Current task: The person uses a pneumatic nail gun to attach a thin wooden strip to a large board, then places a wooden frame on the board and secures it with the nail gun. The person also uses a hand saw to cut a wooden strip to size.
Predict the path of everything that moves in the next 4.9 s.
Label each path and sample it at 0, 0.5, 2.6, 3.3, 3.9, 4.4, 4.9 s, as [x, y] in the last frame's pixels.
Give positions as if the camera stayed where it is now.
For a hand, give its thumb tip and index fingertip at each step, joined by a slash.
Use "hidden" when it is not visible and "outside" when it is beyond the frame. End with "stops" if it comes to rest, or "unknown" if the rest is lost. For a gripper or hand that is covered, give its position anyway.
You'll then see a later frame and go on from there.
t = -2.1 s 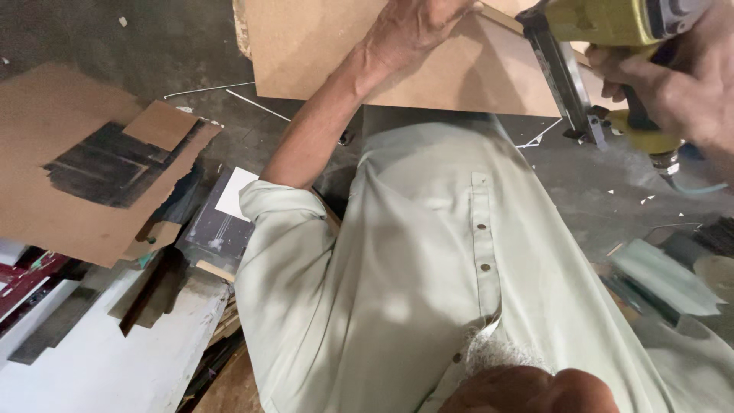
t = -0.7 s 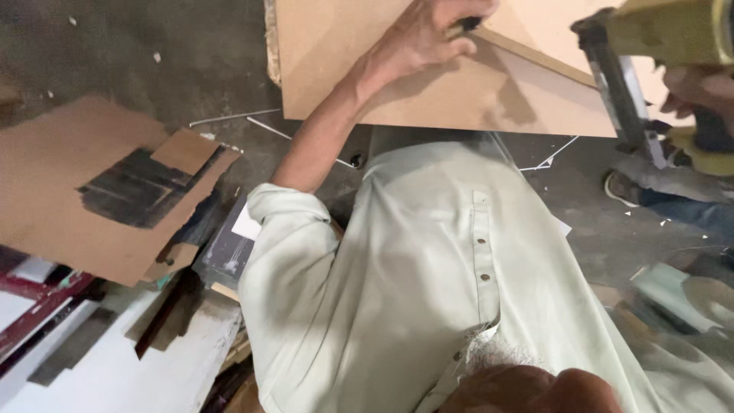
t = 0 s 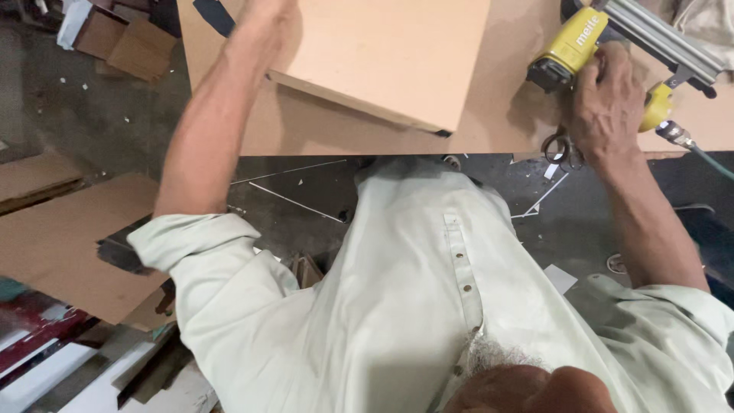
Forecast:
yellow pneumatic nail gun: [619, 57] [502, 69] stops
square MDF panel with edge strips: [397, 67] [341, 61] [312, 98] [317, 98] [330, 83] [342, 61] [351, 63]
right hand: [588, 93]/[606, 83] outside [401, 129]/[401, 108] [395, 125]/[387, 111] [407, 104]/[403, 87] [431, 77]/[425, 73] [438, 65]/[431, 64]

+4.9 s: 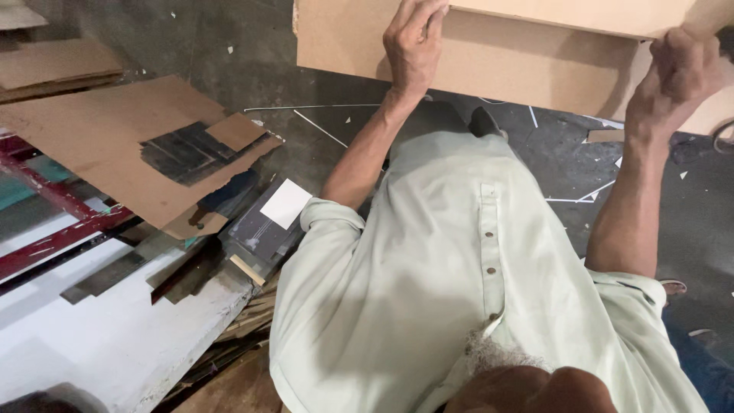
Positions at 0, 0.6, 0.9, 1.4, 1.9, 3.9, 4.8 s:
square MDF panel with edge strips: [562, 11] [558, 20] [549, 19] [555, 23] [577, 19] [530, 19] [523, 23]
left hand: [442, 9]/outside [445, 7]/outside [446, 5]/outside [446, 11]/outside [448, 9]/outside [603, 60]/[619, 28] [597, 64]/[615, 27]
right hand: [668, 36]/[664, 34] [665, 39]/[660, 46] [670, 55]/[671, 40] [658, 65]/[663, 55] [658, 63]/[656, 55] outside [732, 125]/outside

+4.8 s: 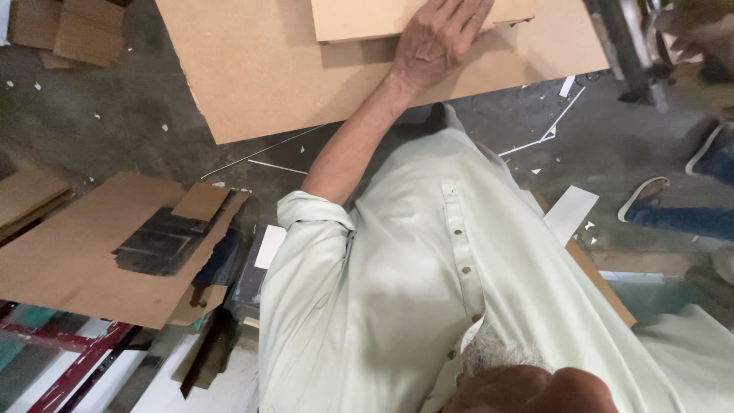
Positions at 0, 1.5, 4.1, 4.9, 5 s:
yellow pneumatic nail gun: [654, 34] [603, 37] [550, 32] [544, 24] [531, 29]
square MDF panel with edge strips: [401, 14] [394, 16] [443, 6] [433, 8] [432, 8]
left hand: [486, 30]/outside [489, 31]/outside [440, 28]/outside unknown
right hand: [629, 50]/[636, 36] [596, 54]/[602, 32] [545, 39]/[558, 20] [533, 33]/[549, 8] [525, 38]/[537, 15]

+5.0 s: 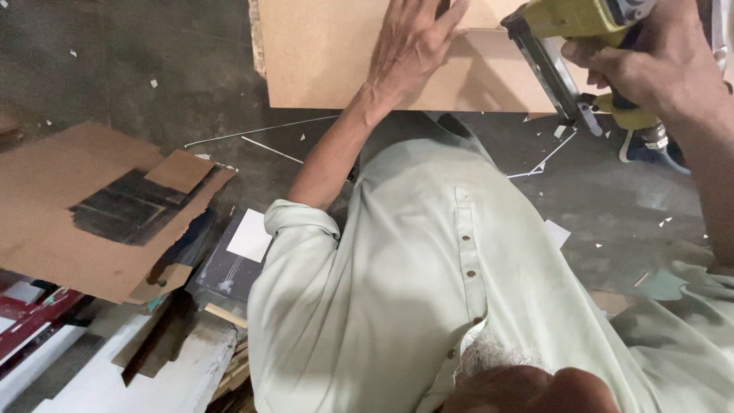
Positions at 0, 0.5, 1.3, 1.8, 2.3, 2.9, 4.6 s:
yellow pneumatic nail gun: [594, 46] [581, 45] [540, 39] [550, 37] [667, 51] outside outside
square MDF panel with edge strips: [491, 11] [493, 11] outside [491, 3] [538, 0] outside [483, 43]
left hand: [457, 30]/outside [460, 33]/outside [467, 26]/[462, 10] [461, 25]/[457, 14] [460, 38]/outside outside outside
right hand: [586, 53]/[599, 34] [570, 60]/[582, 28] [539, 49]/[543, 24] [546, 45]/[559, 21] [631, 58]/[647, 46] outside [603, 210]/[640, 207]

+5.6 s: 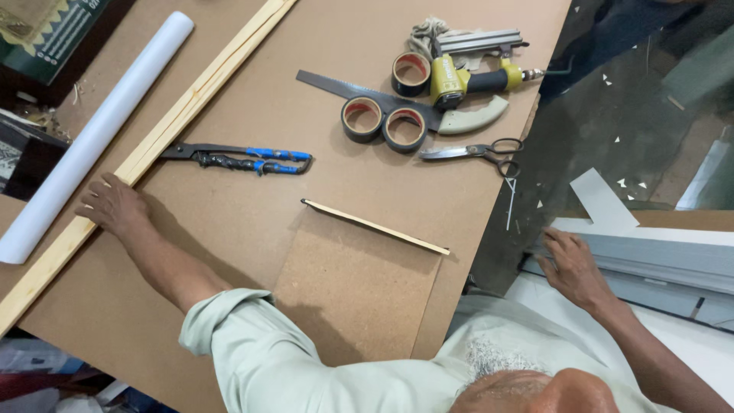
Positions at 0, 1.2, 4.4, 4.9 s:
square MDF panel with edge strips: [358, 287] [358, 287] [358, 287] [342, 306]
long pine wood strip: [155, 143] [284, 310] [327, 292] [330, 223]
left hand: [123, 195]/[104, 179] [294, 337]/[267, 327] outside [280, 365]/[274, 354]
right hand: [539, 259]/[544, 239] [365, 272]/[348, 234] [380, 152]/[377, 155] [382, 169]/[385, 174]

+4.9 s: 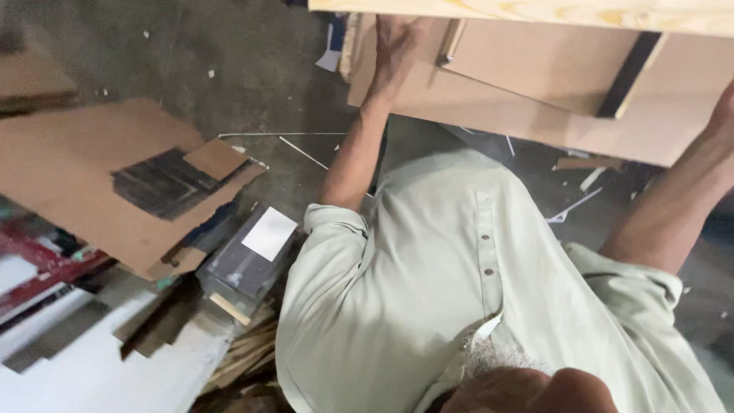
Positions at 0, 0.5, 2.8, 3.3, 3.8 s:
square MDF panel with edge strips: [545, 57] outside [426, 61] outside outside
long pine wood strip: [596, 11] [573, 61] [574, 33] [641, 57] [667, 59]
left hand: [417, 9]/outside outside [366, 47]/[335, 3] [542, 71]/[562, 36] [551, 80]/[575, 45]
right hand: [733, 46]/[724, 54] outside unknown

